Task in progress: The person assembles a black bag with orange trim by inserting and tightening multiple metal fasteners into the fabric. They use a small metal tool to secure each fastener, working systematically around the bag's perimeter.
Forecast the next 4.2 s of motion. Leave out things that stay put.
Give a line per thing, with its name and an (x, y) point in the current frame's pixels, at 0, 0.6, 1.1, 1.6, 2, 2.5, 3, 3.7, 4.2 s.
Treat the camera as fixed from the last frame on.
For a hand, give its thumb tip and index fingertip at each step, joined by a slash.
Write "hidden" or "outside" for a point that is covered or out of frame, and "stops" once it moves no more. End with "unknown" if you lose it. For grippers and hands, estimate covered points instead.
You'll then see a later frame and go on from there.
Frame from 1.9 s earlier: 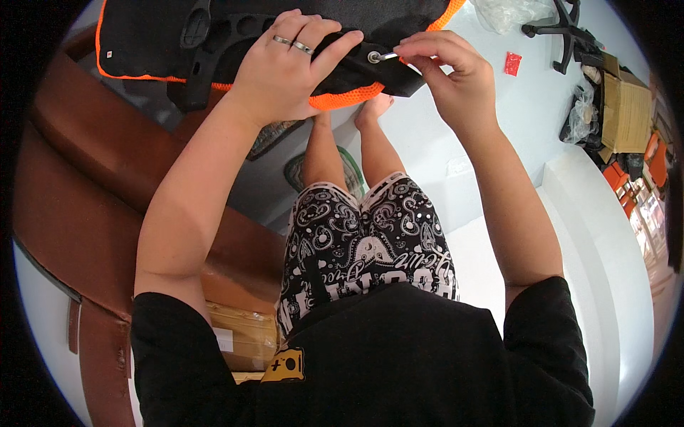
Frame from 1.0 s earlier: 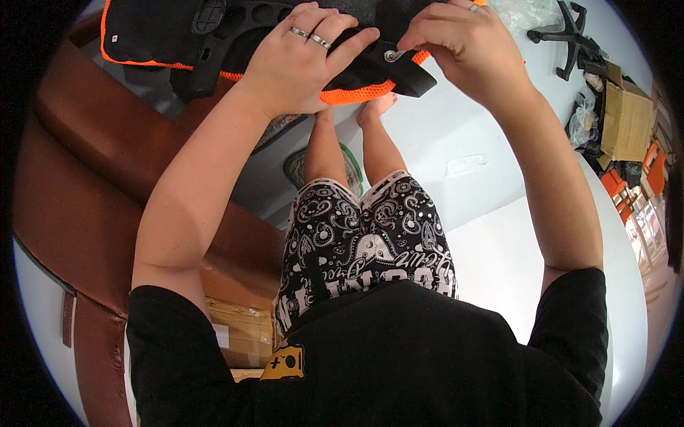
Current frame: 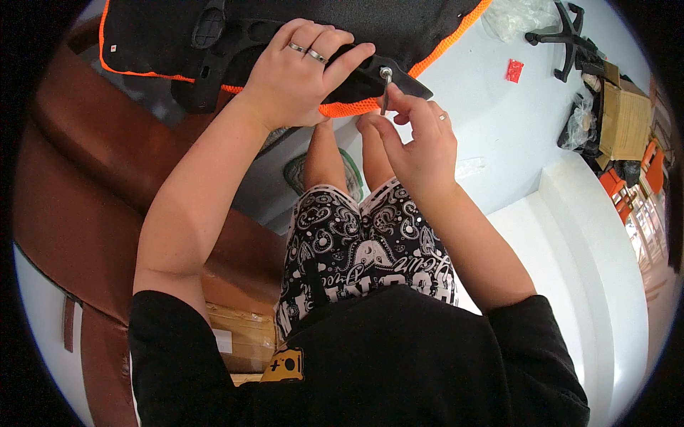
black chair seat with orange trim: (289, 30) (290, 29) (288, 34) (291, 33) (294, 37) (296, 41) (305, 38) stops
silver hex key: (386, 94) (371, 75) (363, 79) (377, 65) (377, 67) (410, 64) (417, 77) (393, 92) (415, 67)
silver bolt with washer: (386, 73) (389, 69) (380, 73) (392, 59) (396, 62) (401, 64) stops
left hand: (331, 97)/(369, 49) (340, 95)/(364, 44) (338, 102)/(347, 28) (317, 80)/(315, 6) (334, 78)/(319, 11) (335, 76)/(322, 10) (339, 70)/(326, 6) (336, 73)/(329, 10) (337, 75)/(326, 12)
right hand: (375, 115)/(387, 93) (345, 92)/(367, 41) (334, 92)/(360, 52) (345, 77)/(371, 44) (368, 70)/(377, 37) (403, 46)/(403, 33) (407, 90)/(423, 96) (385, 107)/(388, 76) (423, 37)/(423, 23)

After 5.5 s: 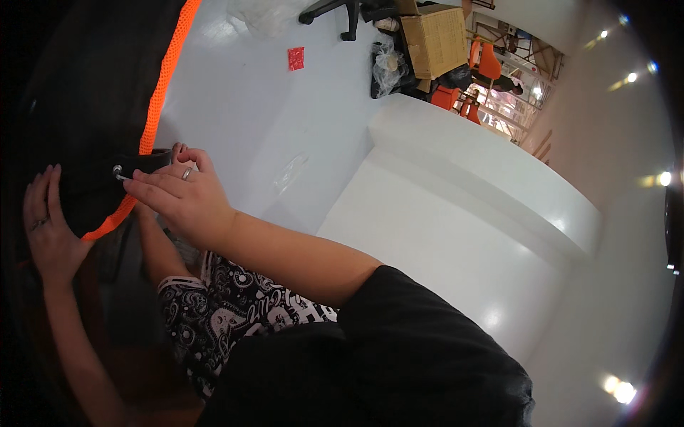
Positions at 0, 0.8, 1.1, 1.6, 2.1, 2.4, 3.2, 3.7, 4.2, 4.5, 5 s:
black chair seat with orange trim: (91, 101) (85, 101) (85, 98) (84, 93) (87, 101) (87, 100) (79, 101) (78, 100) (73, 98) (57, 158) (60, 174)
silver hex key: (124, 178) (130, 178) (127, 179) (123, 179) (118, 180) (123, 185) (116, 181) (111, 178) (112, 168) (113, 162) (132, 170)
silver bolt with washer: (118, 170) (114, 175) (113, 173) (113, 175) (113, 177) (112, 176) (106, 172) (103, 170) (109, 168) (113, 168) (119, 167)
left hand: (77, 217)/(53, 168) (77, 217)/(50, 170) (79, 218)/(50, 172) (75, 218)/(49, 170) (79, 222)/(50, 175) (77, 220)/(50, 174) (69, 227)/(46, 178) (71, 225)/(44, 173) (63, 226)/(41, 176) (89, 214)/(54, 163) (89, 219)/(55, 164)
right hand: (146, 192)/(135, 188) (146, 169)/(120, 154) (142, 194)/(120, 184) (101, 191)/(89, 183) (137, 181)/(126, 169) (149, 195)/(130, 196) (92, 162)/(78, 155) (135, 190)/(124, 187) (92, 196)/(78, 199) (108, 135)/(92, 128) (150, 171)/(127, 163)

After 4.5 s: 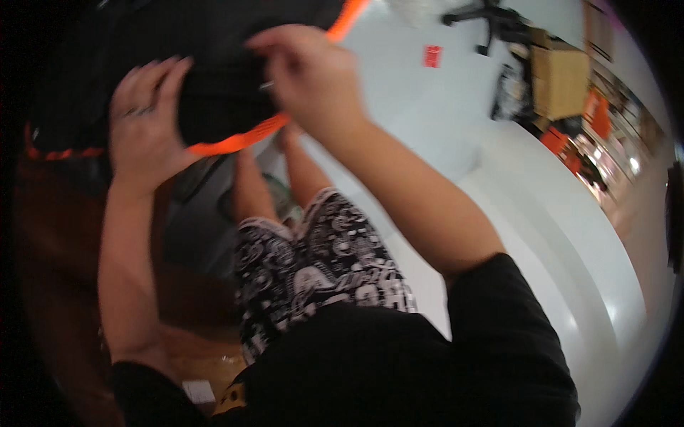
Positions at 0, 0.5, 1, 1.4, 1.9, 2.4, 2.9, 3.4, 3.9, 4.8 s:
black chair seat with orange trim: (187, 59) (186, 76) (187, 82) (190, 85) (184, 92) (185, 96) (190, 87) (187, 92) (184, 92) (191, 93)
silver hex key: (267, 84) (286, 102) (265, 113) (291, 90) (271, 118) (294, 101) (290, 94) (286, 87) (287, 110) (291, 83)
silver bolt with washer: (264, 90) (270, 92) (272, 91) (274, 91) (271, 95) (274, 100) (273, 96) (273, 92) (269, 94) (276, 87)
right hand: (269, 56)/(253, 41) (305, 110)/(286, 92) (258, 128)/(239, 57) (277, 68)/(282, 45) (280, 127)/(269, 102) (306, 100)/(305, 81) (236, 91)/(230, 74) (277, 74)/(284, 61) (311, 117)/(298, 107) (299, 57)/(295, 52)

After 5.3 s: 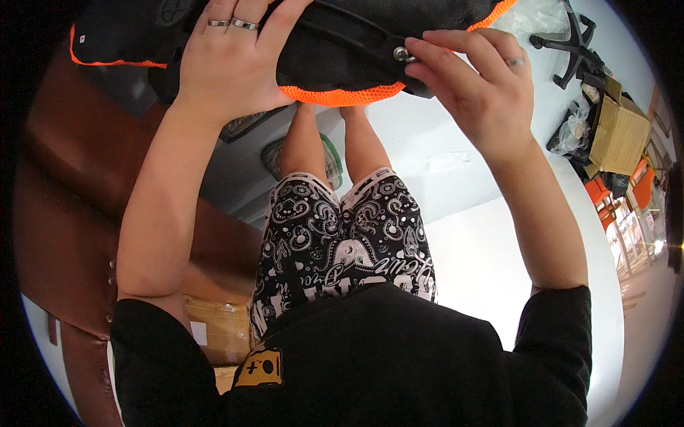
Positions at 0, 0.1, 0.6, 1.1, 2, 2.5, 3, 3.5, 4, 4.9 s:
black chair seat with orange trim: (299, 23) (296, 21) (299, 22) (304, 13) (301, 21) (294, 27) (310, 28) (304, 21) (298, 31) (321, 32)
silver hex key: (410, 59) (404, 58) (407, 67) (396, 80) (406, 80) (406, 73) (430, 90) (432, 85) (398, 103) (457, 27)
silver bolt with washer: (400, 53) (394, 52) (400, 57) (387, 65) (399, 78) (394, 70) (411, 76) (410, 68) (386, 84) hidden
left hand: (306, 68)/outside (299, 63)/outside (321, 70)/outside (302, 79)/(303, 1) (306, 91)/(317, 17) (309, 84)/(300, 10) (327, 75)/(325, 8) (327, 65)/(317, 3) (293, 68)/(288, 13) (354, 48)/(362, 12)
right hand: (415, 69)/(411, 41) (408, 67)/(414, 51) (426, 99)/(407, 67) (411, 98)/(344, 47) (430, 36)/(429, 8) (410, 75)/(415, 60) (406, 88)/(427, 87) (448, 92)/(430, 68) (417, 115)/(373, 54) (414, 32)/(433, 34)

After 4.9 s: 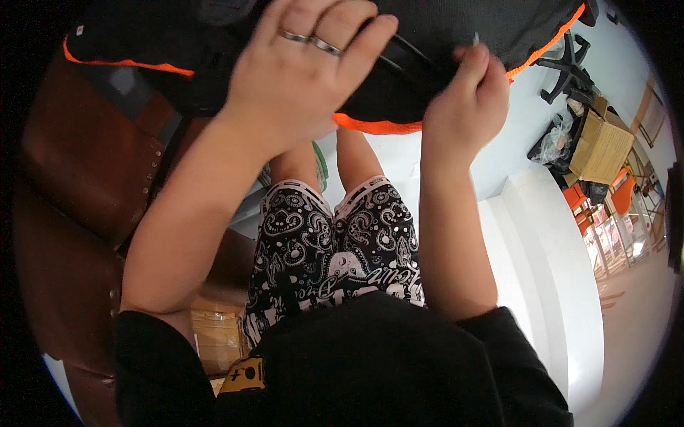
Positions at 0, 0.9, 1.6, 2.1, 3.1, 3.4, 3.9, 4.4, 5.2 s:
black chair seat with orange trim: (337, 30) (326, 29) (313, 43) (301, 41) (313, 37) (333, 27) (354, 19) (395, 21) (373, 14)
silver hex key: (476, 42) (446, 102) (429, 101) (416, 97) (438, 87) (467, 75) (488, 67) (492, 50) (499, 24)
silver bolt with washer: hidden (434, 92) (414, 95) (417, 92) (424, 86) (453, 73) (478, 58) (484, 43) (494, 17)
left hand: (371, 51)/(386, 15) (331, 105)/(362, 23) (322, 121)/(350, 29) (390, 106)/(384, 94) (332, 103)/(336, 15) (369, 68)/outside (373, 46)/outside (368, 17)/outside (372, 19)/outside
right hand: (434, 41)/(448, 44) (459, 114)/(464, 102) (445, 105)/(448, 95) (443, 95)/(440, 87) (421, 117)/(448, 80) (440, 100)/(480, 68) (458, 84)/(495, 66) (511, 44)/(541, 63) (499, 43)/(510, 47)

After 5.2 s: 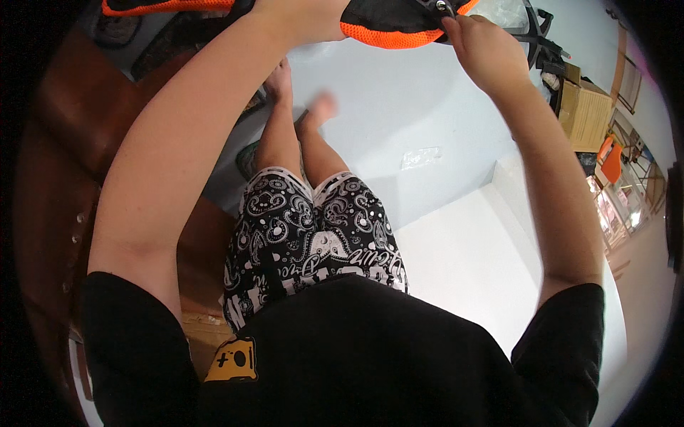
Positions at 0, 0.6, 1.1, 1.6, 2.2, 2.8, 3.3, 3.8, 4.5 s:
black chair seat with orange trim: (342, 11) outside (329, 12) (318, 18) (263, 48) (212, 31) (169, 70) (165, 72) (203, 31)
silver hex key: (450, 13) (436, 50) (431, 75) (414, 69) (367, 118) (256, 51) hidden hidden hidden
silver bolt with washer: (440, 4) (427, 27) (421, 49) (413, 43) (270, 167) (270, 167) (270, 167) (270, 167) hidden
silver bolt with washer: hidden hidden hidden hidden hidden (96, 21) hidden hidden (192, 93)
left hand: (341, 15)/outside (332, 24)/outside (328, 11)/outside (331, 39)/outside (226, 116)/(183, 89) (142, 153)/(134, 149) (154, 172)/(142, 171) (168, 180)/(173, 152) (178, 149)/(177, 128)
right hand: (450, 28)/(462, 32) (443, 60)/(411, 21) (440, 91)/(411, 46) (407, 85)/(405, 36) (352, 135)/(358, 121) (252, 66)/(247, 41) unknown

